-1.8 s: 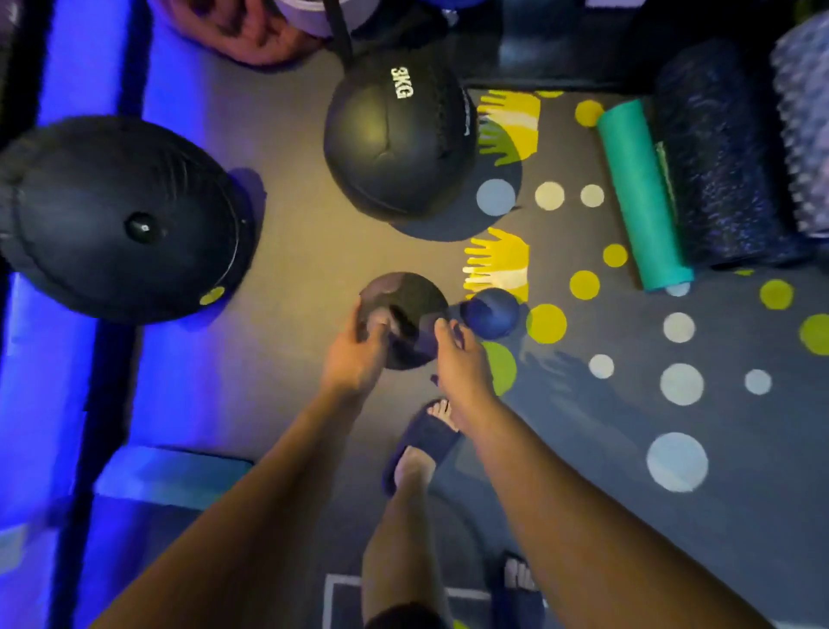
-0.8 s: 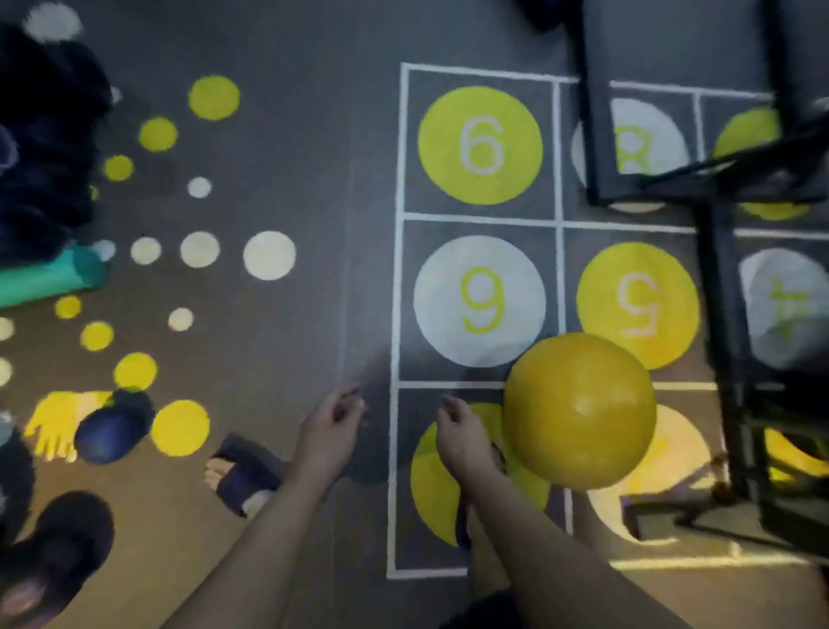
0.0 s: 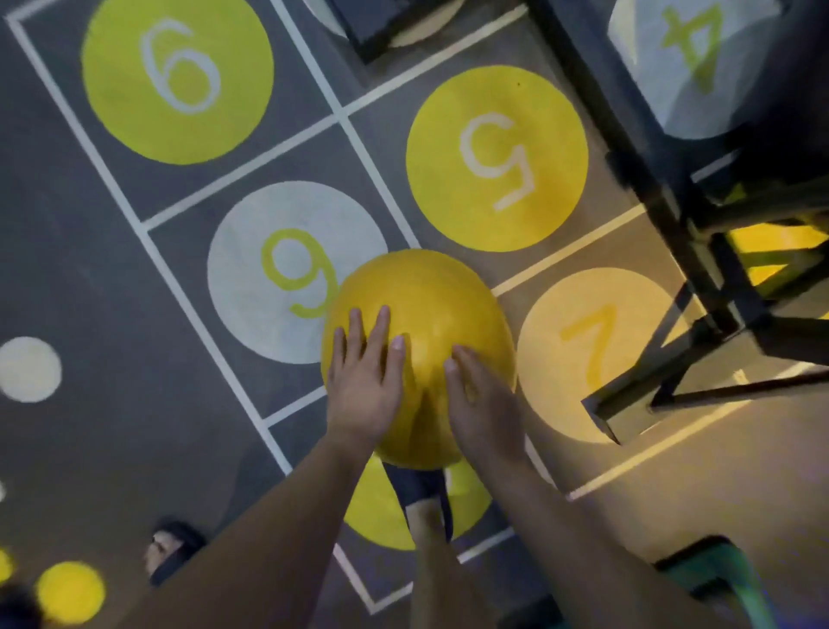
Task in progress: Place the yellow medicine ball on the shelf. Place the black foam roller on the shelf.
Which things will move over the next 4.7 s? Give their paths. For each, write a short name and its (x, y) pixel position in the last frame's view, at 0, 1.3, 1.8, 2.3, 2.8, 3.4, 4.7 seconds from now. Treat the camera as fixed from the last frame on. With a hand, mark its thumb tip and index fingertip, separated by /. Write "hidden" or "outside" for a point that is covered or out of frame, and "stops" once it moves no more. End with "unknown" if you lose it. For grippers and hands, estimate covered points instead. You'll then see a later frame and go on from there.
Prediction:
yellow medicine ball: (417, 357) outside outside stops
left hand: (398, 340)/(383, 309) outside unknown
right hand: (451, 363)/(454, 343) outside unknown

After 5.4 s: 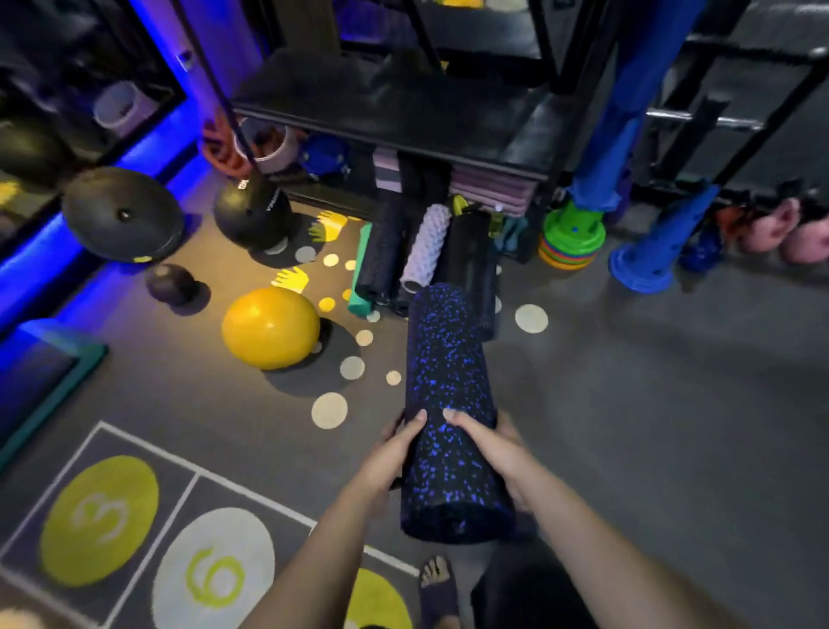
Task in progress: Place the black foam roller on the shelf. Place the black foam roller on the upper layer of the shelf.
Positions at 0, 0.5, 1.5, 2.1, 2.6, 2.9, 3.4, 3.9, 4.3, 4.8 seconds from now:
black foam roller with blue speckles: (451, 409) (438, 307) (383, 266) (330, 291) stops
plain black foam roller: (466, 259) (466, 259) (466, 259) (466, 259) (466, 259) (466, 259) (466, 259) (467, 264) (466, 220) (512, 132)
left hand: (429, 411)/(418, 409) (425, 252)/(426, 255) (351, 186)/(357, 190) (322, 175)/(328, 168) (368, 101)/(361, 122) (381, 186)/(371, 195) (430, 244)/(433, 253) (452, 263)/(447, 279) (454, 202)/(457, 218) (504, 124)/(502, 128)
right hand: (443, 418)/(464, 406) (436, 238)/(444, 267) (405, 191)/(425, 198) (375, 183)/(383, 195) (413, 125)/(410, 133) (444, 201)/(453, 209) (462, 245)/(478, 254) (455, 279)/(481, 292) (474, 227)/(492, 226) (521, 121)/(542, 135)

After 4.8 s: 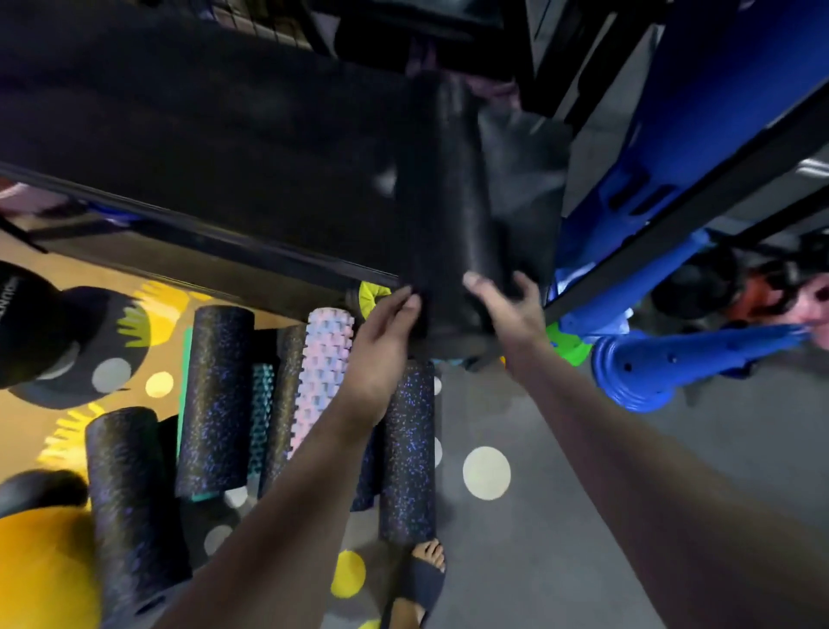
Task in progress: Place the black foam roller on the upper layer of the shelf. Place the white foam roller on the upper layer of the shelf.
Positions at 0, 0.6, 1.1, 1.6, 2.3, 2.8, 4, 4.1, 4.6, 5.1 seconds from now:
plain black foam roller: (447, 214) (453, 178) stops
black foam roller with blue speckles: (409, 447) (409, 447) (400, 442) (297, 371) (336, 167) (365, 202) stops
pale lilac knobbed foam roller: (320, 379) (320, 379) (320, 379) (320, 379) (320, 379) (320, 379) (160, 395) (52, 374) hidden hidden
left hand: (419, 303)/(418, 293) (363, 477)/(359, 471) (382, 489)/(383, 495) (289, 431)/(310, 431) (344, 192)/(328, 181) (286, 389)/(289, 381) (153, 390)/(193, 414) (39, 369)/(98, 397) unknown
right hand: (464, 277)/(510, 277) (443, 469)/(456, 471) (387, 492)/(432, 471) (300, 478)/(364, 410) (373, 213)/(398, 226) (355, 358)/(357, 346) (158, 434)/(190, 373) (25, 415)/(105, 332) unknown

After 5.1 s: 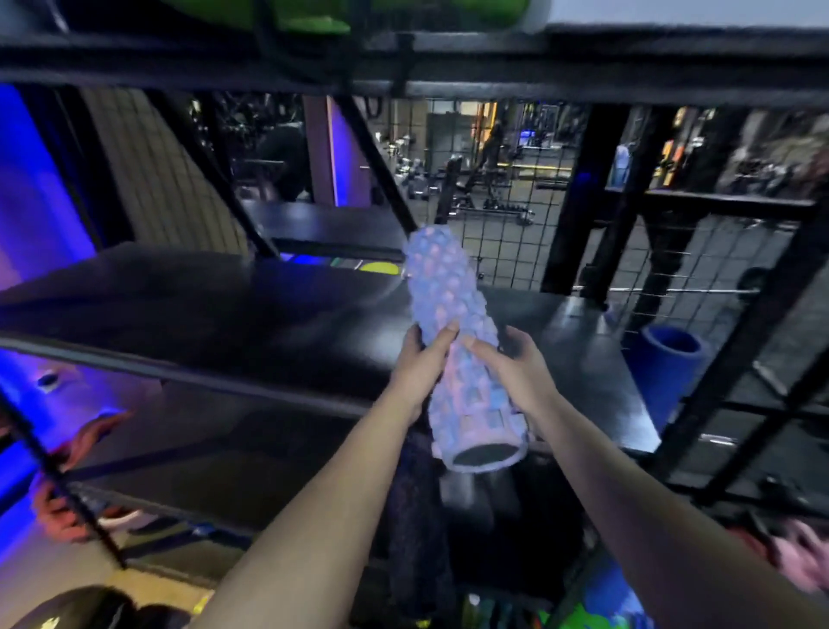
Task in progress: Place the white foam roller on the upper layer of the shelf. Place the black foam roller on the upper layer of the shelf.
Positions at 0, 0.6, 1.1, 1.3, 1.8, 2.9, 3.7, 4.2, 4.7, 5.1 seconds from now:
black foam roller with blue speckles: (417, 532) (417, 532) (417, 532) (417, 532) (417, 532) (417, 532) (441, 494) (473, 501) hidden hidden
pale lilac knobbed foam roller: (460, 348) (515, 358) (469, 378) hidden hidden hidden hidden hidden hidden hidden
black foam roller with blue speckles: outside outside outside outside outside outside (406, 500) (415, 491) (429, 509) (429, 509)
left hand: (463, 327)/(451, 327) (492, 372)/(493, 363) (241, 596)/(239, 590) outside outside outside (415, 526)/(382, 513) (406, 585)/(404, 562) outside outside
right hand: (464, 340)/(478, 343) (526, 346)/(528, 357) (329, 536)/(325, 524) outside outside outside (453, 528)/(464, 508) (438, 558)/(432, 547) outside outside

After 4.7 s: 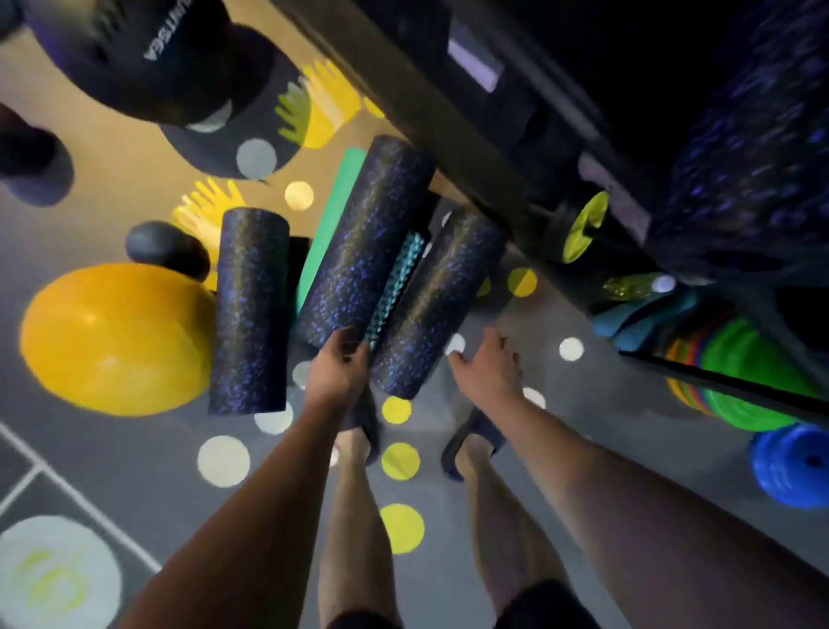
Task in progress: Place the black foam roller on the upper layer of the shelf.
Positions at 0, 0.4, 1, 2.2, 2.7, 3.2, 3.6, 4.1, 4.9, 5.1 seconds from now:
black foam roller with blue speckles: (438, 302) (436, 297) (408, 272) outside outside outside stops
black foam roller with blue speckles: (367, 243) (377, 231) (368, 216) (368, 216) (368, 216) (368, 216) (369, 244) (322, 253) outside outside
left hand: (368, 345)/(360, 335) (370, 298)/(331, 261) (389, 341)/(381, 314) outside outside (287, 281)/(285, 259) (304, 272)/(299, 280) (269, 272)/(266, 288) outside outside
right hand: (453, 353)/(482, 335) (400, 309)/(453, 326) (380, 314)/(440, 284) outside outside (392, 279)/(409, 270) (349, 284)/(386, 309) (290, 264)/(328, 298) outside outside

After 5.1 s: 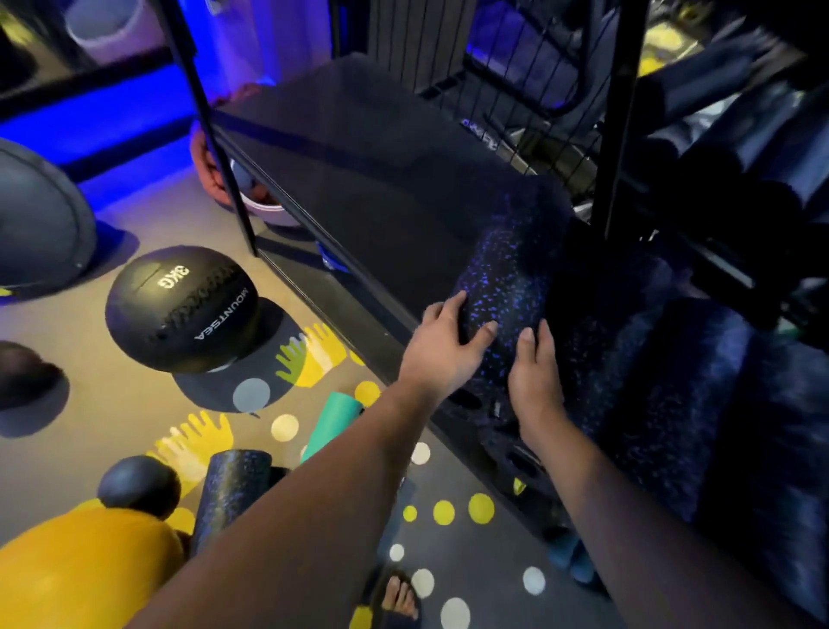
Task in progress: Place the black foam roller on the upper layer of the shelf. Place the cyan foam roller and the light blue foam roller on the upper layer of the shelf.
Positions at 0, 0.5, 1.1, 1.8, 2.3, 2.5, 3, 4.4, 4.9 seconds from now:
black foam roller with blue speckles: (232, 497) (232, 497) (232, 497) (240, 560) (462, 416) (678, 435) (790, 469) hidden hidden
black foam roller with blue speckles: (508, 292) (513, 300) hidden hidden (615, 320) (615, 320) (615, 320) hidden hidden
smooth cyan foam roller: (332, 425) (332, 425) (332, 425) (332, 425) (332, 425) (332, 425) (332, 425) (315, 476) (240, 511)
small light blue textured foam roller: (350, 524) (350, 524) (350, 524) (350, 524) (350, 524) (350, 524) (350, 524) (372, 515) (296, 563)
left hand: (493, 323)/(462, 291) (457, 323)/(457, 310) outside outside outside outside/(619, 605) outside/(821, 524) (319, 544)/(284, 521) (224, 601)/(213, 579)
right hand: (528, 330)/(540, 320) (492, 391)/(499, 362) (197, 612)/(237, 594) outside outside outside outside (326, 564)/(361, 562) (259, 595)/(287, 607)

